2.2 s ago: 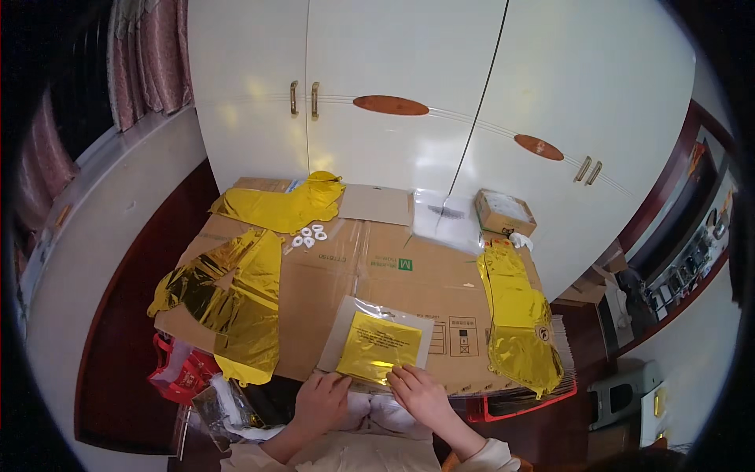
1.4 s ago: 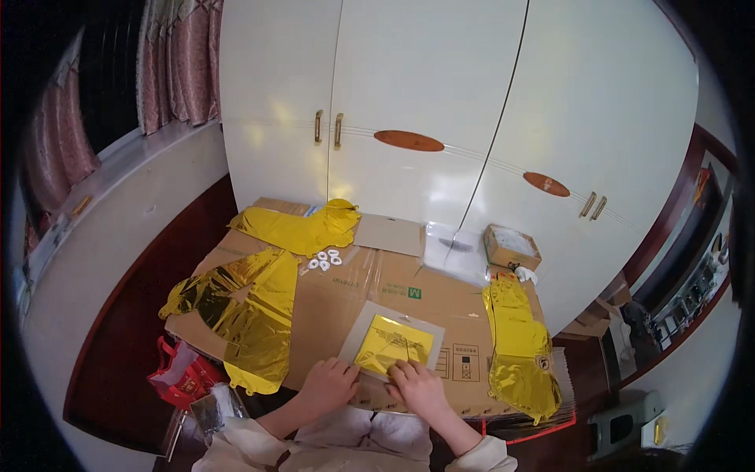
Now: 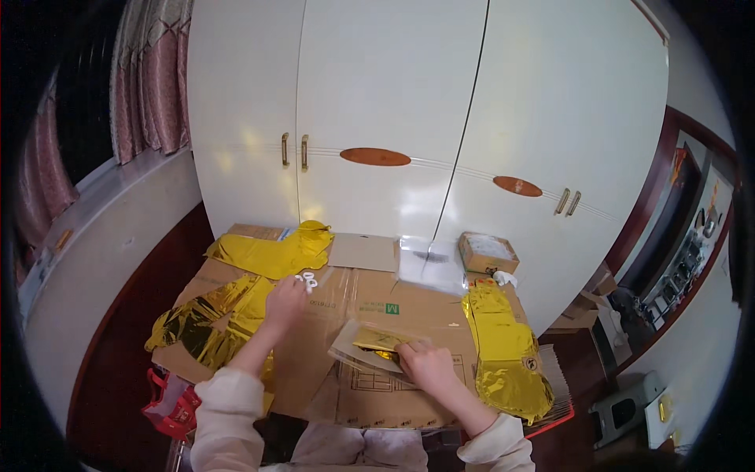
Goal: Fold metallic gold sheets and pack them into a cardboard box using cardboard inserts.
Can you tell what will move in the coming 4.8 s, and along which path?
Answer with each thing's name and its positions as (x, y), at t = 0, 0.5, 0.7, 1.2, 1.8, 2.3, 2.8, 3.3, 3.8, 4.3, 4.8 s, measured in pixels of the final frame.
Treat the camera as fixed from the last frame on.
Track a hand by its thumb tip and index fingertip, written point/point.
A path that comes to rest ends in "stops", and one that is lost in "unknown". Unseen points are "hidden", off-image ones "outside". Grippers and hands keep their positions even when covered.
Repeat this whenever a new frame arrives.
clear packet with folded gold sheet and cardboard insert: (377, 348) (375, 349) (372, 352) (375, 359) (376, 367) stops
small white ribbon roll: (334, 324) (378, 364) (374, 367) hidden hidden hidden hidden hidden hidden hidden hidden
left hand: (303, 296)/(303, 291) (368, 376)/(364, 370) (382, 409)/(374, 386) (389, 416)/(375, 390) (313, 296)/(311, 296) (325, 281)/(325, 284) (326, 280)/(324, 283) (318, 416)/(314, 412) (319, 419)/(316, 417) (323, 424)/(317, 423) (322, 425)/(318, 423)
right hand: (403, 356)/(402, 353) (394, 365)/(396, 363) (391, 371)/(393, 370) (387, 391)/(388, 388) (360, 378)/(361, 354) (353, 387)/(354, 359) unknown

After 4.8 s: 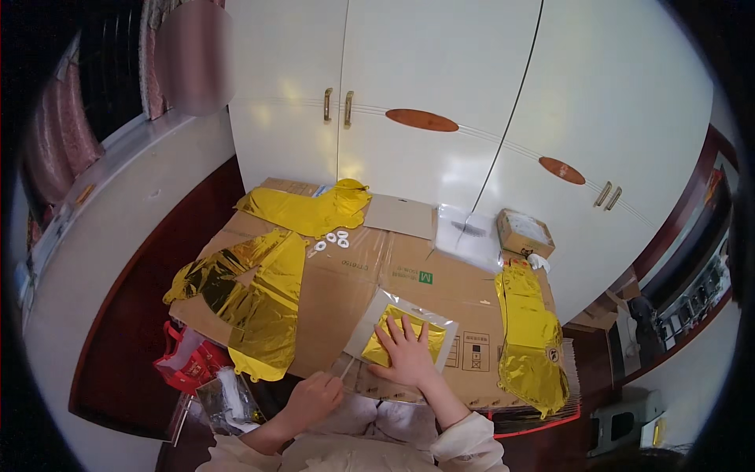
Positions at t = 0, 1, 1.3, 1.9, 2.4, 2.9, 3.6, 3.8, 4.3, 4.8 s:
clear packet with folded gold sheet and cardboard insert: (402, 336) (405, 345) (405, 347) (404, 349) (404, 350) (405, 351) (405, 348) (407, 352) (404, 359) (403, 361)
left hand: (339, 391)/(335, 389) (361, 375)/(364, 360) (361, 381)/(365, 364) (360, 379)/(365, 364) (348, 374)/(362, 354) (346, 370)/(362, 347) (350, 373)/(363, 350) (357, 394)/(365, 360) (352, 397)/(352, 384) (353, 385)/(352, 382)
right hand: (370, 366)/(379, 325) (376, 369)/(382, 334) (377, 363)/(386, 327) (381, 384)/(385, 356) (347, 393)/(347, 383) (349, 392)/(350, 386) (496, 396)/(493, 401) (561, 401)/(558, 404) (432, 418)/(444, 395) (440, 399)/(443, 395)

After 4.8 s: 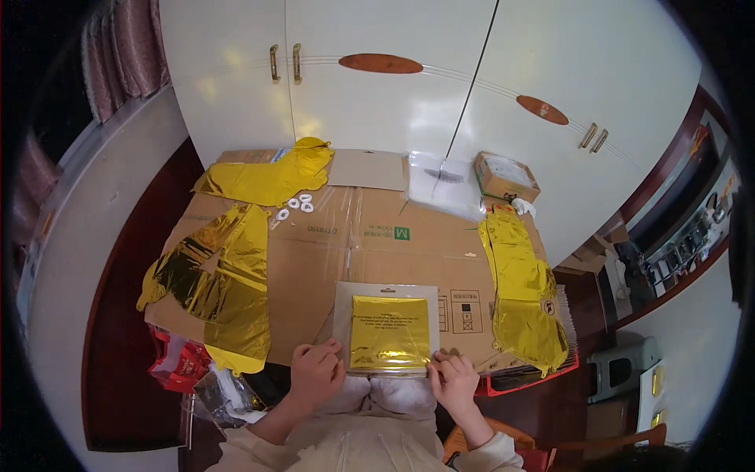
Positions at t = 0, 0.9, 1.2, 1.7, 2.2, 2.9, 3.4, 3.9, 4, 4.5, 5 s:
clear packet with folded gold sheet and cardboard insert: (388, 330) (390, 338) (385, 354) (387, 361) (385, 325) (395, 319) (420, 408) (542, 391) (553, 381) (551, 362) hidden
left hand: (339, 364)/(337, 361) (351, 394)/(344, 365) (336, 397)/(326, 376) (342, 361)/(332, 339) (340, 333)/(325, 309) (358, 318)/(359, 310) (388, 409)/(396, 401) (419, 431)/(428, 419) (415, 429)/(423, 418) (401, 425)/(406, 416) (419, 436)/(427, 408)
right hand: (433, 367)/(436, 362) (430, 384)/(437, 373) (428, 390)/(427, 388) (432, 371)/(438, 365) (422, 340)/(423, 334) (425, 329)/(429, 325) (450, 430)/(454, 403) (569, 400)/(565, 392) (575, 388)/(572, 381) (552, 372)/(552, 369) (446, 420)/(449, 412)

